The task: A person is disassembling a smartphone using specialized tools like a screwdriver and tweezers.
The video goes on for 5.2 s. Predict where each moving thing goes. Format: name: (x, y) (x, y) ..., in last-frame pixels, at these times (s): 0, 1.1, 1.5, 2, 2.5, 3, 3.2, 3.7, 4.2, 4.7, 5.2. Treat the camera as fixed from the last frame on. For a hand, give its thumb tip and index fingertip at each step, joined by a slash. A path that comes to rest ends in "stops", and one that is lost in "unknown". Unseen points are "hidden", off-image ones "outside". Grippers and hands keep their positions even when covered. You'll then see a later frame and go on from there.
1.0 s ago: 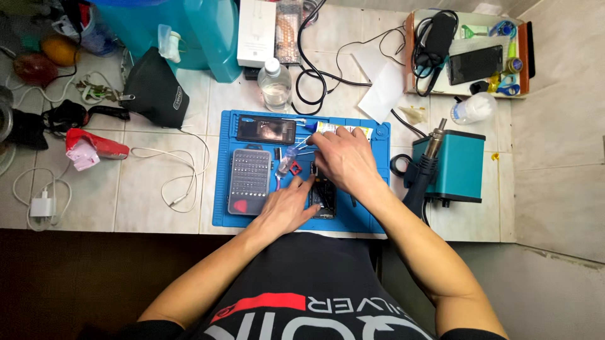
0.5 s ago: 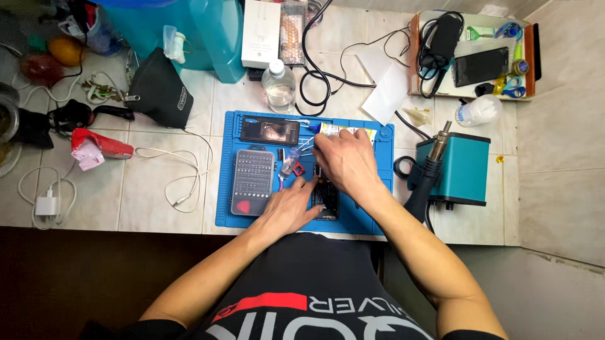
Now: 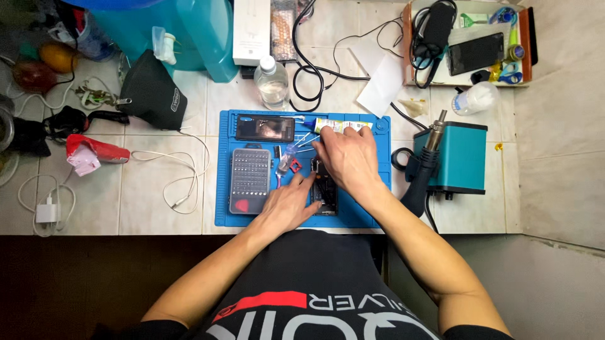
red and black precision screwdriver: (320, 156) (318, 157) (319, 156) (325, 153) (325, 153) (329, 150) (328, 153) (332, 153) (345, 152) (347, 165) (329, 175)
left hand: (318, 205)/(315, 173) (317, 206)/(314, 174) (317, 205)/(314, 174) (317, 206)/(314, 174) (317, 205)/(314, 173) (317, 206)/(314, 174) (317, 205)/(314, 174) (317, 206)/(314, 174) (316, 205)/(314, 174) (328, 188)/(327, 178) (329, 176)/(324, 173)
right hand: (315, 145)/(327, 144) (316, 153)/(318, 144) (321, 152)/(316, 136) (325, 153)/(321, 139) (320, 149)/(327, 142) (324, 158)/(325, 138) (329, 160)/(324, 140) (329, 153)/(330, 143) (364, 152)/(364, 150) (363, 165)/(354, 172) (353, 172)/(334, 186)

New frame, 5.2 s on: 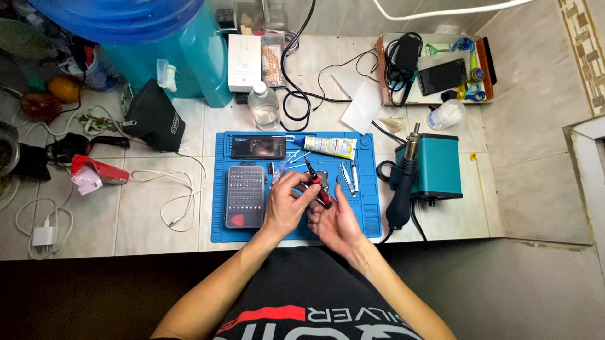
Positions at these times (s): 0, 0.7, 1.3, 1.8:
red and black precision screwdriver: (318, 185) (308, 180) (308, 185) (305, 178)
black tweezers: hidden (338, 189) (335, 189) (349, 177)
left hand: (318, 186)/(313, 183) (310, 180)/(306, 176) (308, 187)/(304, 183) (304, 184)/(305, 180)
right hand: (340, 182)/(323, 196) (340, 199)/(352, 194) (339, 199)/(348, 196) (354, 165)/(350, 161)

